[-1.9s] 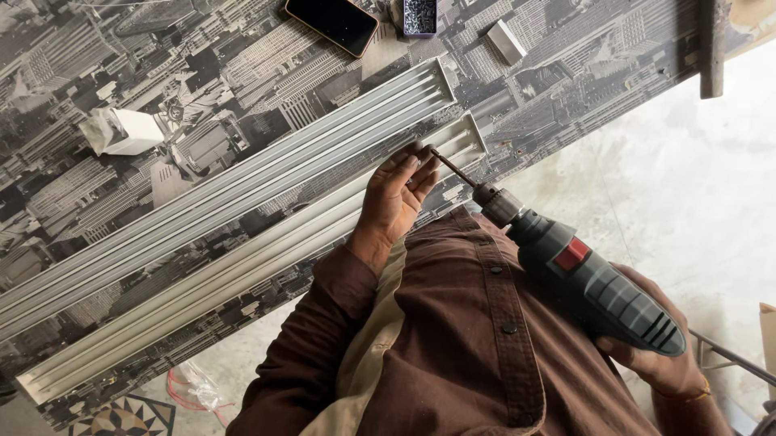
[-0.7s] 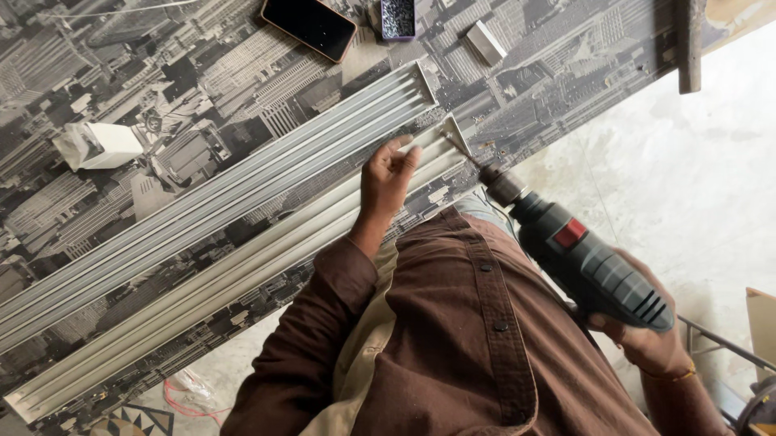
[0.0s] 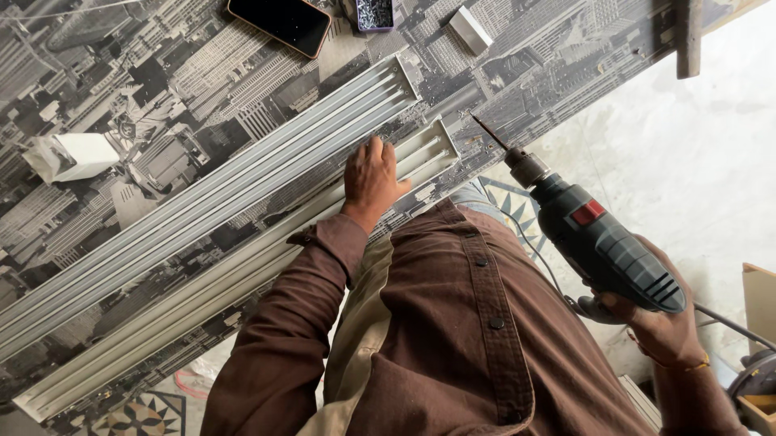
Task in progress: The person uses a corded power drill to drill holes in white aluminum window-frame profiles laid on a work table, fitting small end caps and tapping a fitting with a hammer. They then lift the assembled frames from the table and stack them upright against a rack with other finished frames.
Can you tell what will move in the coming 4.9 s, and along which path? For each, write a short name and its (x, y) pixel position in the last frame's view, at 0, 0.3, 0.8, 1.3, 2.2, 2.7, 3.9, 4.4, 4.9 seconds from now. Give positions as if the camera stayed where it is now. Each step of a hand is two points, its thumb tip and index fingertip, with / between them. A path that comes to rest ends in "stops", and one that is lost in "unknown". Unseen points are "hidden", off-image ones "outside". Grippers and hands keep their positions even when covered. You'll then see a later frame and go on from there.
grey corded power drill: (592, 237) (590, 225) (592, 212) (564, 192) (533, 184) (542, 169) (632, 110) (608, 30) (603, 5)
left hand: (407, 180)/(386, 153) (408, 179)/(386, 152) (429, 177)/(404, 138) (437, 172)/(413, 134) (446, 171)/(413, 135) (446, 174)/(415, 139) (449, 166)/(412, 133) (379, 147)/(384, 151) (432, 151)/(429, 136)
right hand: (609, 295)/(617, 237) (612, 286)/(622, 224) (617, 279)/(634, 207) (593, 253)/(609, 175) (588, 226)/(572, 157) (616, 212)/(581, 143) (706, 143)/(689, 90) (661, 11)/(597, 36) (612, 36)/(620, 6)

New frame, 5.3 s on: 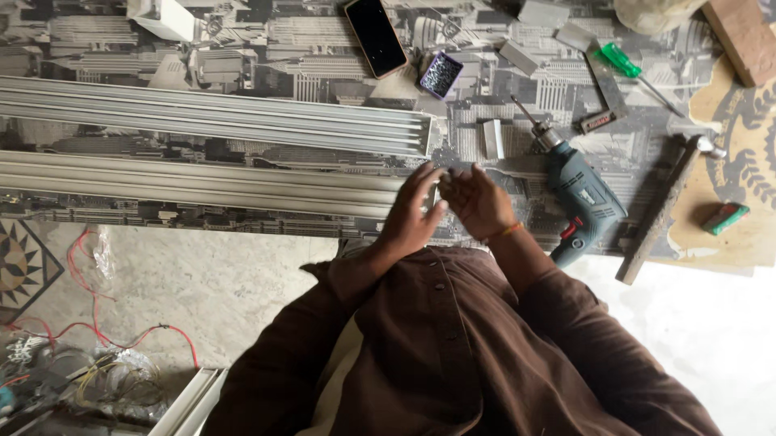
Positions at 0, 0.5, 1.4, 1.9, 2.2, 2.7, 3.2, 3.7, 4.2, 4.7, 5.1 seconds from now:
white aluminum track profile: (212, 117) (212, 117) (155, 115) outside (387, 187) (236, 154) (189, 130) (214, 118) (215, 109) stops
left hand: (443, 201)/(437, 169) (299, 180)/(289, 166) (173, 118)/(193, 109) (26, 139)/outside (337, 213)/(317, 165) (315, 145)/(291, 135) (258, 128)/(246, 95) (287, 158)/(294, 102) (283, 161)/(288, 106) (283, 165)/(288, 110) (283, 167)/(289, 112)
right hand: (477, 153)/(450, 165) (431, 113)/(434, 119) (463, 143)/(474, 137) (387, 195)/(378, 179) outside/(774, 80) (522, 176)/(490, 182) (405, 156)/(390, 171) (421, 184)/(419, 178) (433, 150)/(430, 131) (430, 143)/(425, 138) (433, 143)/(430, 139)

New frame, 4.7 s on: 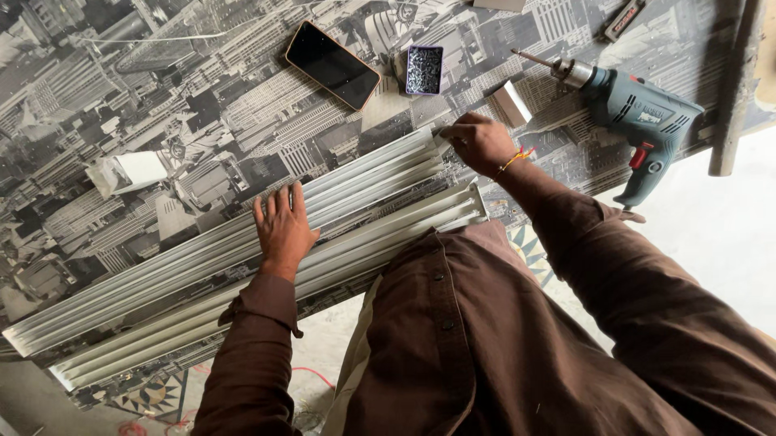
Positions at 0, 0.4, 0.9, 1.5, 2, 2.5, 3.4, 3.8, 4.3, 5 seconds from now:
small aluminum end cap: (510, 104) (510, 104) (506, 102) (478, 130) (482, 131) (446, 141) (442, 144) (439, 147) stops
wooden-handled hammer: (736, 85) (736, 85) (736, 85) (736, 85) (736, 85) (736, 85) (736, 85) (736, 85) (736, 85) outside
left hand: (319, 232)/(294, 182) (320, 234)/(295, 183) (350, 224)/(321, 167) (398, 195)/(371, 141) (393, 197)/(371, 140) (392, 202)/(373, 143) (392, 197)/(374, 143) (392, 197)/(375, 143) (398, 194)/(376, 138) (410, 189)/(388, 132)
right hand: (448, 138)/(440, 135) (451, 135)/(445, 131) (501, 119)/(516, 85) (492, 140)/(479, 141) (478, 133)/(493, 118) (451, 145)/(459, 129) (454, 141)/(453, 128) (450, 146)/(448, 132) (477, 141)/(472, 123) (770, 70)/(754, 66)

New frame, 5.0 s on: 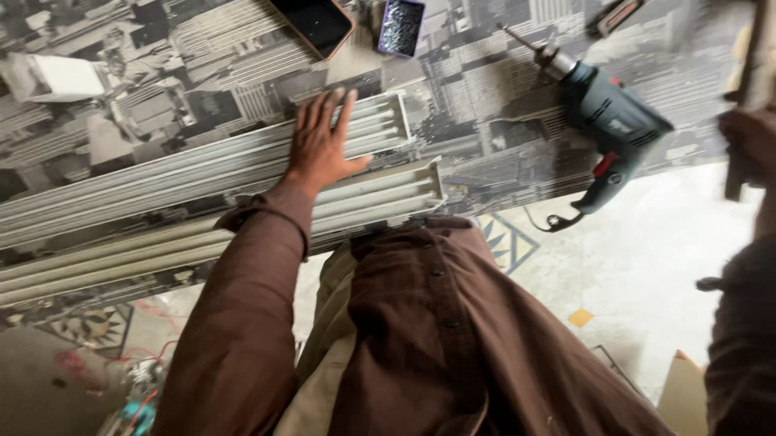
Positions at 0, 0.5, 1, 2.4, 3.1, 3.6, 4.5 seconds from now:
wooden-handled hammer: (748, 97) (496, 195) (448, 205) (432, 210) (724, 109) (710, 84) (710, 84)
left hand: (368, 158)/(351, 90) (390, 156)/(402, 95) (396, 151)/(406, 104) (394, 152)/(407, 107) (412, 84)/(405, 59) (412, 18)/(413, 12) (415, 6)/(415, 11)
right hand: (741, 98)/(729, 93) (481, 223)/(510, 184) (439, 215)/(463, 180) (420, 221)/(444, 184) (696, 122)/(715, 122) (734, 100)/(772, 73) (627, 143)/(631, 138)

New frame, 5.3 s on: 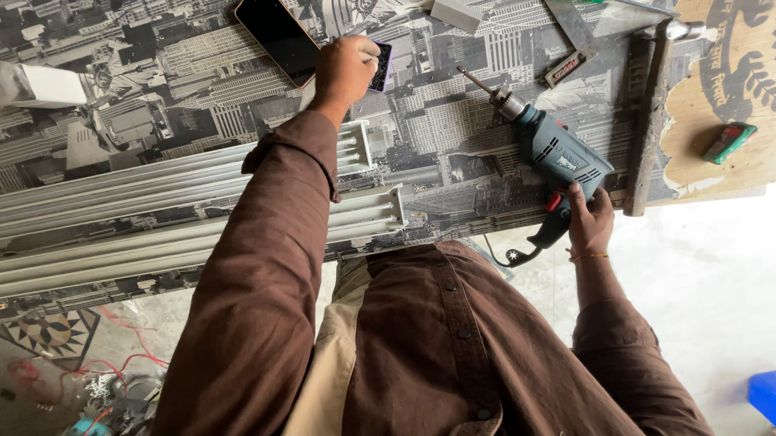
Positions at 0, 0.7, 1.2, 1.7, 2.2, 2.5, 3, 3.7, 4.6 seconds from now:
grey corded power drill: (560, 157) (559, 147) (618, 302) (432, 346) (409, 348) (405, 341) (431, 316) (400, 267) (383, 249)
small dark screw: hidden (373, 72) (323, 131) (303, 194) (295, 200) (297, 193) (374, 152) (350, 164) (346, 158)
left hand: (380, 53)/(382, 45) (362, 78)/(378, 71) (314, 142)/(326, 135) (290, 188)/(299, 198) (279, 183)/(293, 190) (283, 180)/(296, 186) (290, 138)/(294, 158) (359, 187)/(375, 139) (361, 183)/(373, 144)
right hand: (573, 176)/(576, 179) (595, 154)/(570, 154) (621, 326)/(595, 277) (442, 400)/(469, 337) (418, 403)/(445, 342) (413, 397)/(443, 333) (433, 369)/(462, 318) (406, 332)/(455, 270) (395, 320)/(439, 256)

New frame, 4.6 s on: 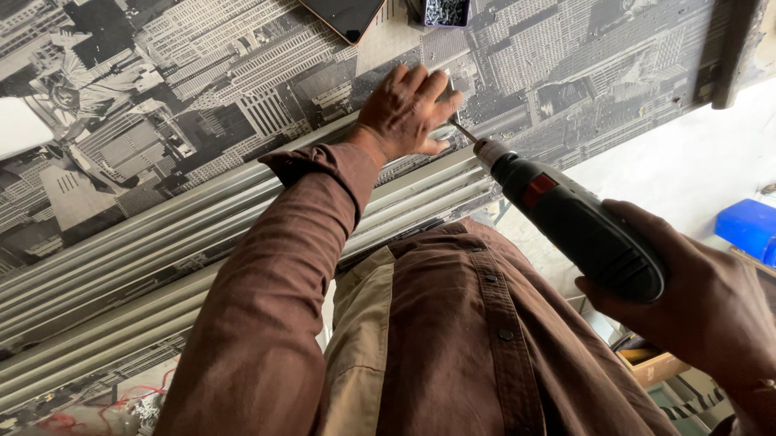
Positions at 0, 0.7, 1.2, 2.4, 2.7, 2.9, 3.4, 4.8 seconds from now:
grey corded power drill: (572, 220) (542, 238) (547, 236) (539, 224) (535, 223) (532, 219) (542, 189) (503, 336)
left hand: (440, 142)/(456, 91) (442, 133)/(457, 94) (443, 116)/(455, 92) (442, 138)/(457, 95) (442, 139)/(457, 95) (442, 138)/(456, 92) (443, 139)/(457, 91) (432, 256)/(454, 270)
right hand: (586, 288)/(618, 209) (584, 296)/(579, 218) (601, 289)/(582, 217) (577, 284)/(565, 208) (582, 276)/(560, 208) (581, 269)/(553, 205) (557, 235)/(547, 152) (519, 396)/(538, 315)

